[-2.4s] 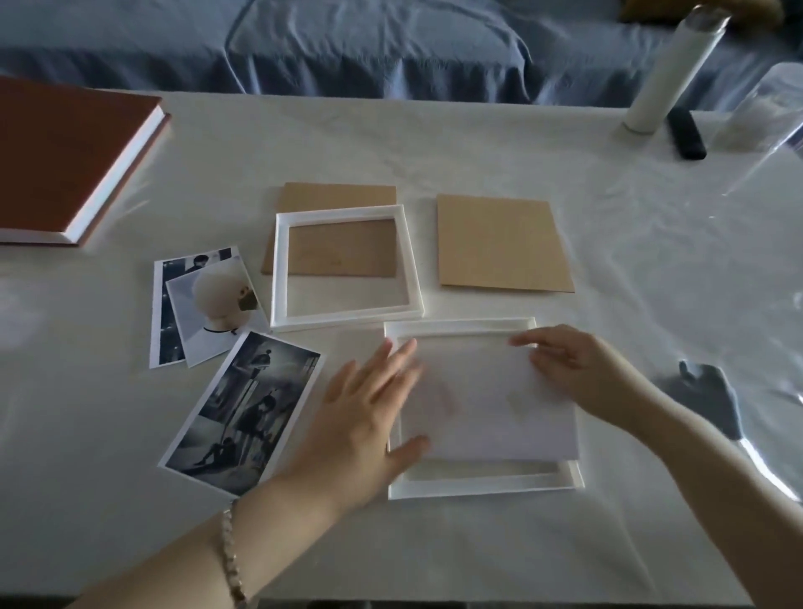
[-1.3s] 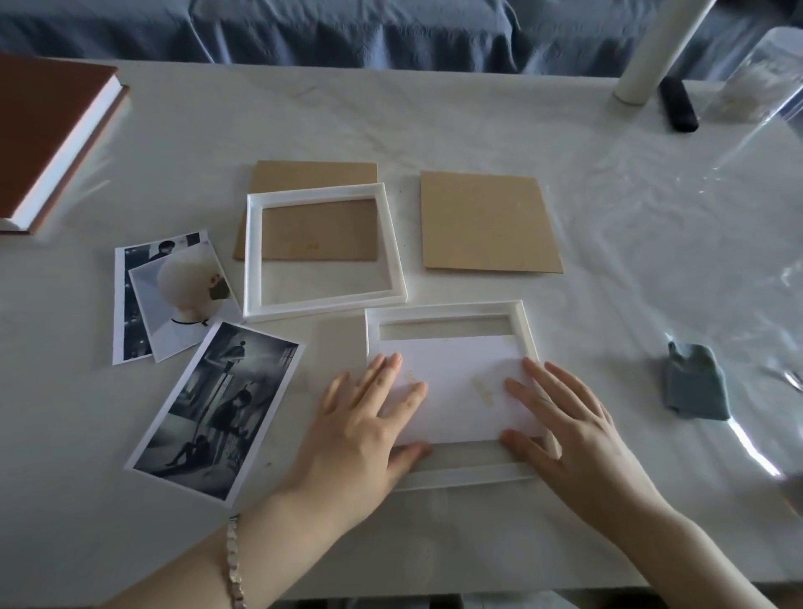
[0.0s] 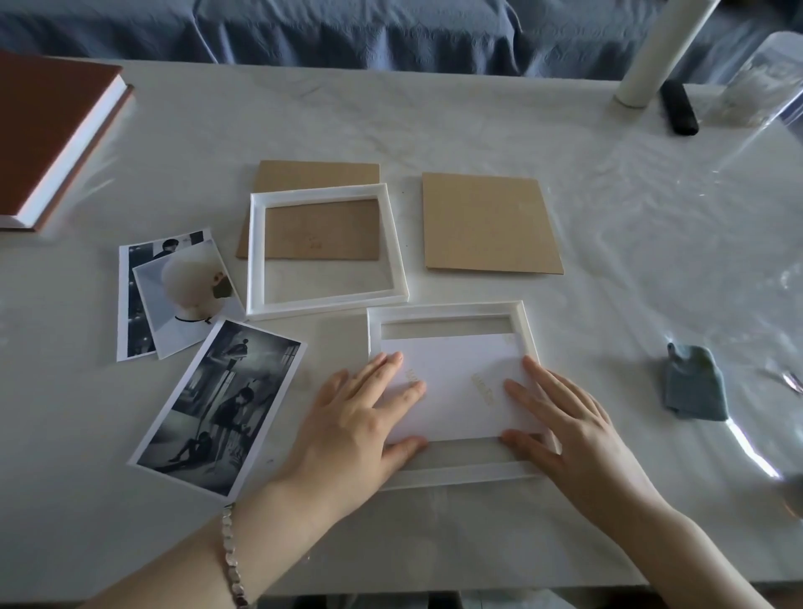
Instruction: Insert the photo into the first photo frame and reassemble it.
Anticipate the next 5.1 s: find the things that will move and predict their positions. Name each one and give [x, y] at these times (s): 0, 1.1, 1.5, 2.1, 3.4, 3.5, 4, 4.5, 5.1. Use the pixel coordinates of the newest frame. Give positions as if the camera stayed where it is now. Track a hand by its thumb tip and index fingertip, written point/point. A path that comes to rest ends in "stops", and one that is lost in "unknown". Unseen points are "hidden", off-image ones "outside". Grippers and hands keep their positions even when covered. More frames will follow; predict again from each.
brown and white backing board with stand: [489, 222] [489, 222] [485, 220] [481, 140] [612, 298] [597, 300] [544, 350] [546, 358] [500, 381]
left hand: [417, 438]/[410, 401] [408, 424]/[415, 403] [418, 403]/[429, 369] [473, 233]/[447, 184] [412, 446]/[410, 428] [411, 446]/[408, 430] [410, 445]/[420, 407] [407, 447]/[413, 406] [389, 431]/[392, 401]
right hand: [504, 430]/[505, 388] [495, 343]/[488, 336] [507, 256]/[552, 267] [533, 240]/[539, 239] [652, 285]/[660, 285] [642, 285]/[651, 281] [580, 335]/[595, 318] [582, 342]/[603, 331] [531, 361]/[551, 348]

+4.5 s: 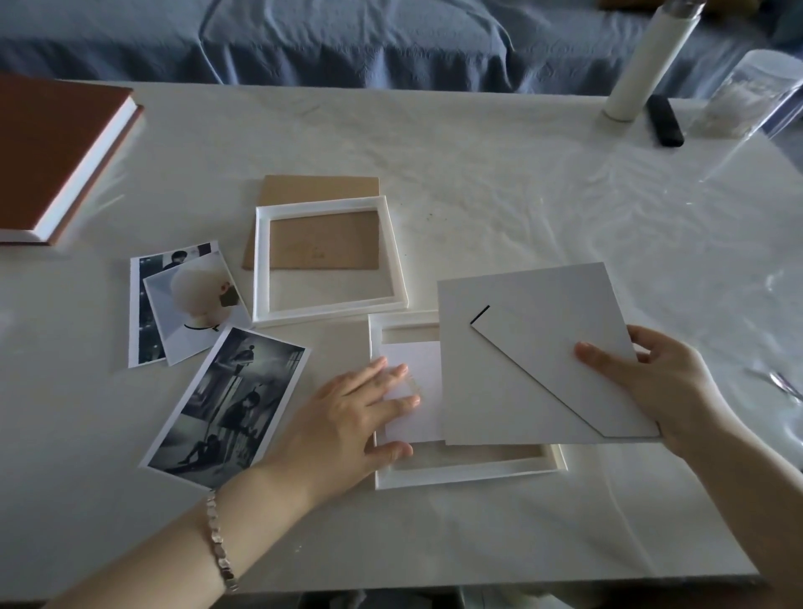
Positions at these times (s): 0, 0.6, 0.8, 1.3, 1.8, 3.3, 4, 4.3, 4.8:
white square photo frame: [459, 396] [459, 396] [459, 396] [459, 396] [459, 396] [459, 396] [459, 396] [457, 393] [432, 418]
brown and white backing board with stand: [538, 357] [495, 380] [492, 379] hidden hidden [461, 387] [457, 393] [456, 393] [432, 419]
left hand: [408, 446]/[413, 408] [390, 431]/[393, 402] [389, 430]/[391, 394] [399, 433]/[405, 401] [401, 428]/[403, 393] [400, 466]/[384, 370] [417, 437]/[389, 380] [403, 403]/[387, 345] [367, 341]/[359, 354]
right hand: [573, 342]/[592, 331] [525, 361]/[544, 348] [522, 363]/[538, 349] [626, 286]/[637, 289] [578, 315]/[594, 305] [492, 369]/[509, 354] [484, 382]/[521, 335] [479, 381]/[511, 347] [458, 409]/[497, 360]

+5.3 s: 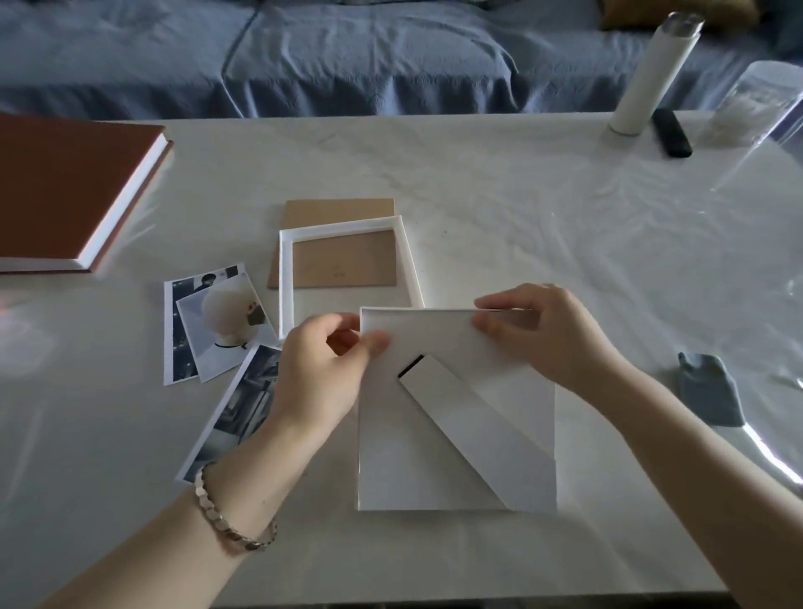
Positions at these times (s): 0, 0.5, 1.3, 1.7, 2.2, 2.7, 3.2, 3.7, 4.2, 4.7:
white square photo frame: [457, 409] [445, 414] [440, 411] [436, 407] [433, 362] [437, 399] [422, 397] [422, 397] [402, 398] [393, 392]
brown and white backing board with stand: [457, 409] [446, 417] [440, 412] [436, 408] [433, 363] [437, 400] [422, 400] [421, 397] [402, 398] [394, 392]
left hand: [384, 325]/[366, 311] [470, 318]/[441, 313] [449, 310]/[433, 315] [442, 306]/[431, 309] [374, 280]/[372, 318] [379, 339]/[359, 311] [502, 321]/[461, 313] [495, 316]/[446, 318] [453, 302]/[418, 306] [421, 290]/[370, 311]
right hand: [470, 316]/[466, 300] [456, 317]/[457, 307] [507, 368]/[503, 359] [504, 392]/[500, 376] [543, 331]/[530, 334] [526, 339]/[514, 333] [510, 332]/[508, 318] [504, 369]/[498, 359] [482, 405]/[473, 390] [477, 414]/[472, 396]

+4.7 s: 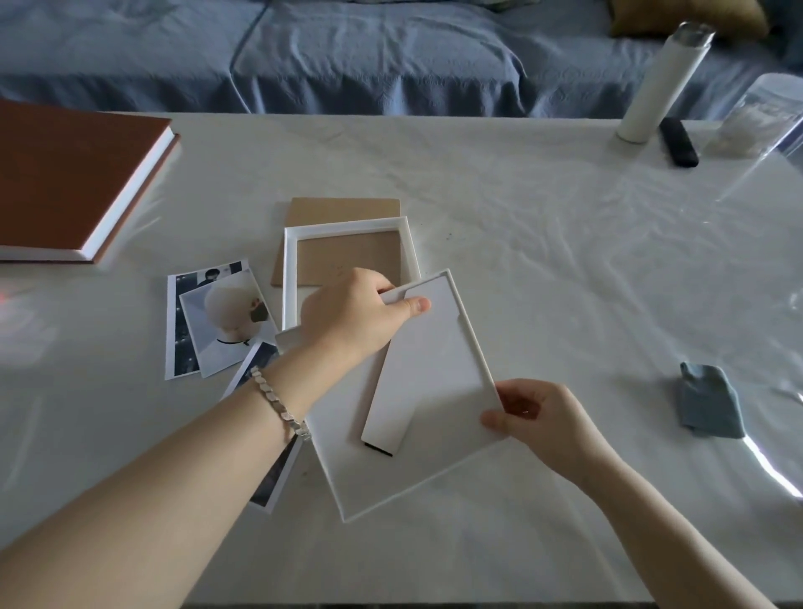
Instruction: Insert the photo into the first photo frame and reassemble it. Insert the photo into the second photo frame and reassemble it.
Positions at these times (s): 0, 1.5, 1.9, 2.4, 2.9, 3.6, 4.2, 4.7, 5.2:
white square photo frame: [397, 393] [433, 393] [424, 386] [480, 282] [537, 268] [524, 299] stops
color group photo: hidden hidden hidden hidden [532, 261] [525, 300] stops
brown and white backing board with stand: [397, 393] [435, 393] [425, 386] [486, 285] hidden hidden hidden hidden hidden
white square photo frame: [350, 278] [350, 278] [350, 278] [350, 278] [350, 278] [355, 273] [345, 269] [391, 371] [390, 442]
black-and-white photo: [257, 414] [257, 414] [257, 414] [257, 414] [257, 414] [257, 414] [257, 414] [257, 414] [208, 424]
left hand: [426, 292]/[375, 311] [463, 304]/[430, 294] [444, 292]/[417, 291] [500, 237]/[460, 229] [527, 327]/[533, 309] [323, 317]/[297, 286] [295, 297]/[273, 268] [335, 408]/[324, 387] [274, 430]/[215, 380]
right hand: [479, 417]/[474, 399] [507, 371]/[510, 356] [499, 407]/[495, 378] [581, 300]/[583, 289] [619, 299]/[599, 289] [557, 330]/[573, 295] [410, 302]/[420, 266] [476, 364]/[468, 364] [466, 422]/[454, 435]

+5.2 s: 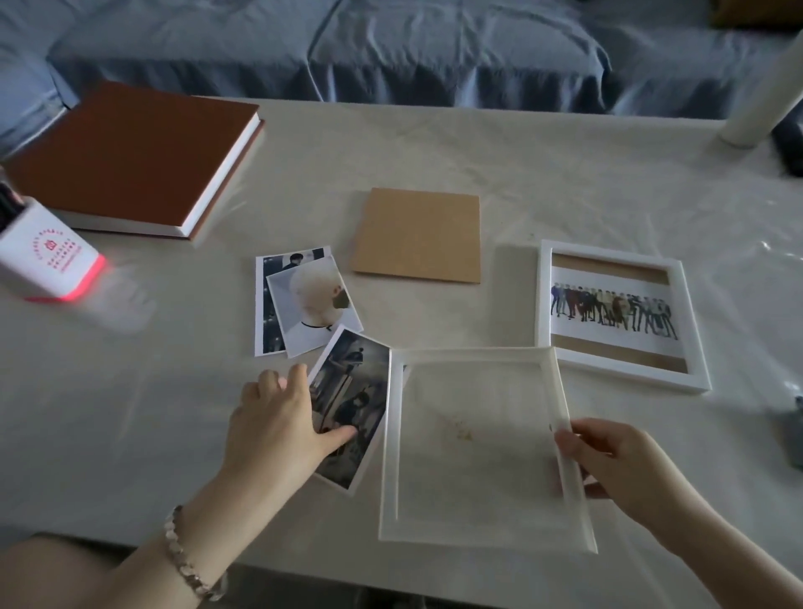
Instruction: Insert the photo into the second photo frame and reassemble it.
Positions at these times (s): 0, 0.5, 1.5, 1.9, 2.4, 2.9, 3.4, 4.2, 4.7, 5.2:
white square photo frame: [477, 443] [456, 425] [440, 411] stops
black-and-white photo: [333, 408] [292, 353] [493, 389] [436, 409] stops
left hand: [356, 417]/[303, 361] [271, 354]/[251, 373] [439, 384]/[425, 331] [397, 437]/[398, 396] [414, 460]/[399, 415] [421, 453]/[405, 396] [418, 456]/[407, 400] [430, 446]/[413, 404] [426, 440]/[405, 412] [418, 443]/[410, 399]
right hand: [553, 433]/[542, 444] [526, 419]/[516, 427] [523, 377]/[524, 352] [464, 418]/[459, 379] [456, 441]/[465, 407] [462, 427]/[468, 401] [463, 429]/[466, 401] [469, 426]/[462, 386] [472, 432]/[464, 387] [470, 402]/[459, 374]

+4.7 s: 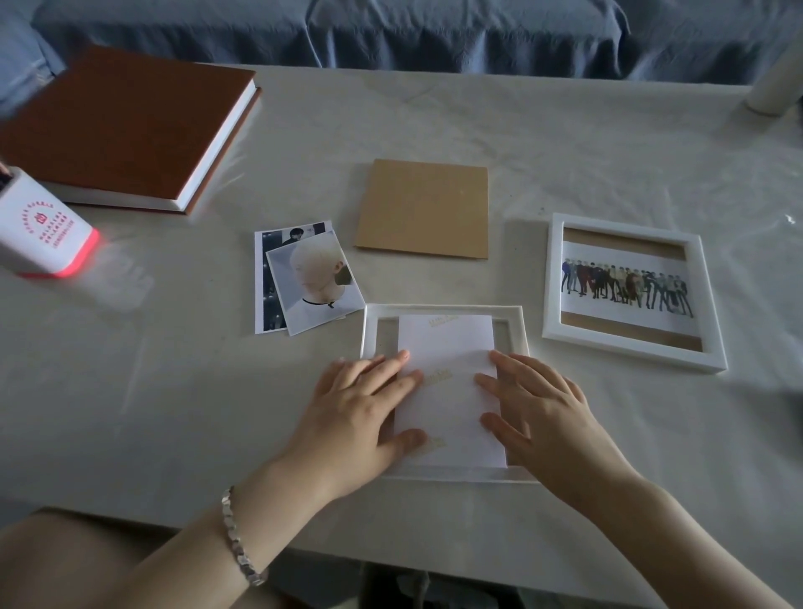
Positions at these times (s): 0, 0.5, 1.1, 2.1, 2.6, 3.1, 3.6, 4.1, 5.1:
brown and white backing board with stand: [425, 208] [425, 208] [419, 204] [429, 225] [601, 284] [585, 311] [462, 383] [439, 386] [441, 386]
left hand: [431, 420]/[410, 391] [423, 422]/[415, 378] [417, 417]/[415, 381] [411, 232]/[407, 259] [409, 363]/[409, 318] [418, 451]/[434, 368] [361, 407]/[368, 363] [355, 406]/[368, 355] [386, 468]/[384, 356]
right hand: [479, 412]/[470, 366] [477, 381]/[466, 352] [453, 246]/[486, 247] [535, 285]/[562, 223] [647, 306]/[641, 302] [620, 320]/[623, 317] [496, 377]/[511, 366] [471, 378]/[488, 366] [466, 388]/[522, 314]

